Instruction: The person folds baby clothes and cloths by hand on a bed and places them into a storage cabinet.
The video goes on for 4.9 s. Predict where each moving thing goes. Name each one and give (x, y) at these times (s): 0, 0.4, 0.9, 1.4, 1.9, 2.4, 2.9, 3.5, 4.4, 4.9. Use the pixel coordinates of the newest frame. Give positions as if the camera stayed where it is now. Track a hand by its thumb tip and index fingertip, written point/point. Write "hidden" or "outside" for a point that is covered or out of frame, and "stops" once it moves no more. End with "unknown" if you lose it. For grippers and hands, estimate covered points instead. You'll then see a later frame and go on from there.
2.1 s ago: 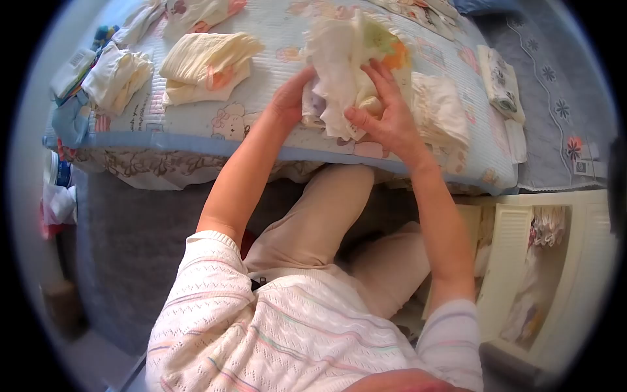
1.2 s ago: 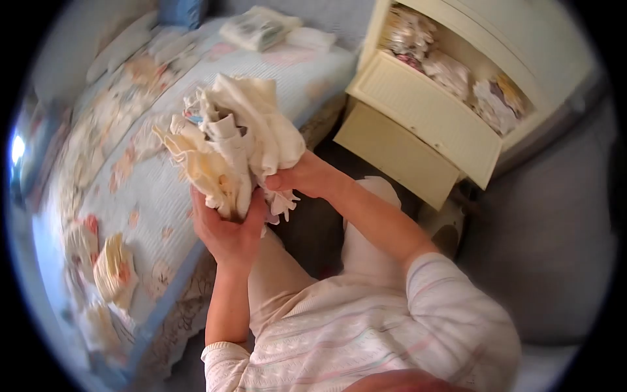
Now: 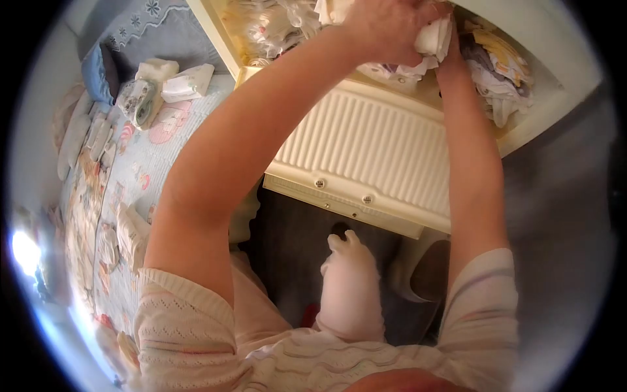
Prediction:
stack of white, cream and lilac baby clothes: (416, 39) (390, 38) (388, 25) (392, 25) (395, 25) (387, 20) (373, 15) (353, 22) stops
left hand: (419, 55)/outside (412, 38)/outside (386, 3)/outside unknown
right hand: (438, 9)/outside (430, 10)/(419, 5) (427, 17)/(416, 14) unknown

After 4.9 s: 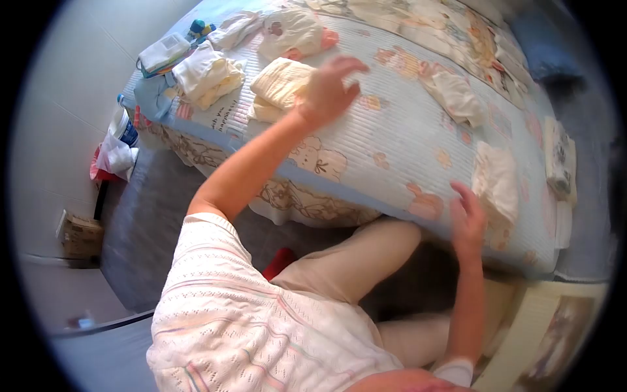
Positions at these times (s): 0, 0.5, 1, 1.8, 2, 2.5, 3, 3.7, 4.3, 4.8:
bundle of pink and white baby clothes: (296, 35) (300, 35) (364, 45) (432, 173) (436, 174) (430, 171) (434, 170) (436, 187) (431, 180) (443, 213)
left hand: (354, 83)/(365, 68) (289, 38)/(279, 36) (355, 25)/(358, 28) (431, 149)/(431, 118) (441, 200)/(461, 163) (418, 121)/(419, 124) (447, 213)/(458, 180) (432, 200)/(439, 176) (412, 142)/(407, 124) (419, 173)/(423, 161)
right hand: (456, 202)/(457, 188) (393, 132)/(405, 116) (411, 120)/(418, 113) (459, 181)/(451, 171) (462, 181)/(450, 171) (462, 181)/(450, 172) (473, 186)/(464, 169) (455, 205)/(454, 185) (461, 196)/(450, 182) (465, 242)/(475, 211)

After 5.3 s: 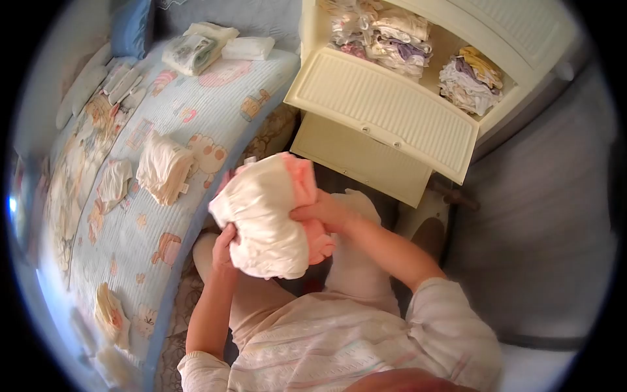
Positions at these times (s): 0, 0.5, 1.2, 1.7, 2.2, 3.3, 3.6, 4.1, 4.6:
bundle of pink and white baby clothes: (272, 216) (365, 141) (296, 231) (272, 257) (320, 194) (403, 45) (412, 29) (414, 30) (409, 26)
left hand: (231, 224)/(244, 214) (342, 150)/(340, 135) (272, 232)/(259, 202) (250, 266)/(248, 250) (292, 199)/(293, 185) unknown
right hand: (292, 216)/(280, 197) (392, 142)/(381, 133) (333, 213)/(326, 212) (304, 252)/(294, 228) (343, 189)/(342, 148) unknown

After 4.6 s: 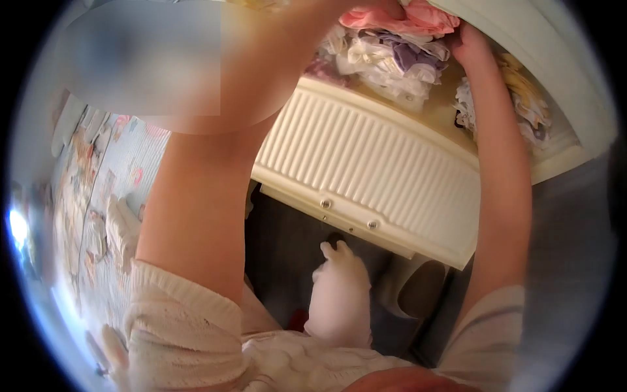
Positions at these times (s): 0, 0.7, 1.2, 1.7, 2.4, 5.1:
bundle of pink and white baby clothes: (404, 16) (323, 52) stops
left hand: (374, 28)/(370, 2) (163, 305)/(152, 292) (140, 297)/(127, 289) (138, 303)/(127, 297) (116, 351)/(108, 345) unknown
right hand: (455, 2)/outside (304, 296)/(297, 280) (195, 248)/(200, 245) (115, 234)/(126, 228) unknown

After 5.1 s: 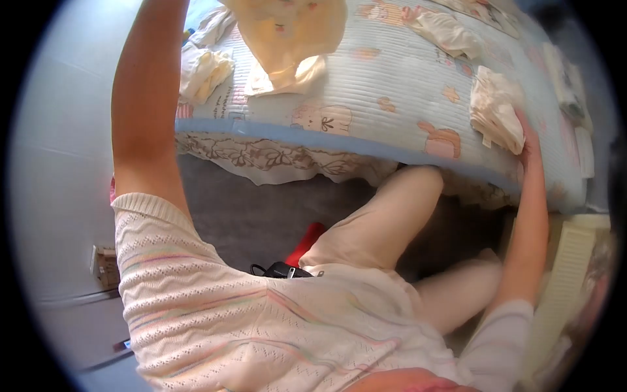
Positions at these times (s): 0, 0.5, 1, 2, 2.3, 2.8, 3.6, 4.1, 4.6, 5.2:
pale yellow baby pants with pink trim: hidden (414, 2) (387, 101) (386, 115) (380, 94) (404, 115) (416, 116) (443, 147) (457, 220) (472, 228)

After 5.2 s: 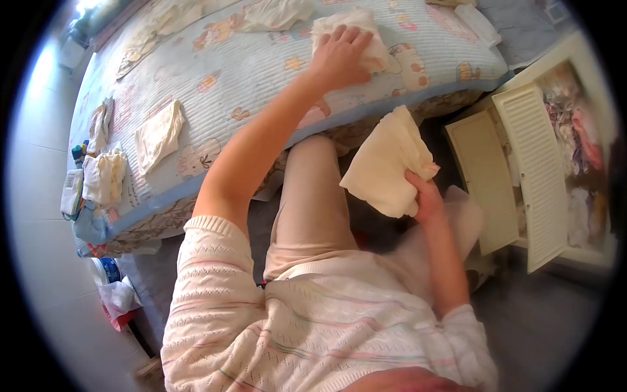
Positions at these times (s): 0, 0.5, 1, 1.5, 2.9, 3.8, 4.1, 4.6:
pale yellow baby pants with pink trim: (390, 165) (403, 178) (401, 181) (389, 182) (402, 223) (411, 221) (410, 212) (400, 206)
cream white baby garment: (159, 135) (159, 135) (159, 135) (154, 120) (375, 174) (405, 171) (404, 160) (389, 161)
left hand: (366, 62)/(368, 36) (346, 31)/(343, 29) (209, 128)/(208, 90) (151, 124)/(154, 117) (332, 139)/(347, 142) (397, 232)/(413, 188) (404, 226)/(407, 176) (393, 207)/(384, 163)
right hand: (408, 173)/(404, 157) (420, 187)/(419, 173) (415, 186)/(412, 174) (404, 187)/(402, 173) (421, 198)/(416, 179) (426, 185)/(404, 171) (440, 169)/(406, 153) (413, 172)/(399, 160)

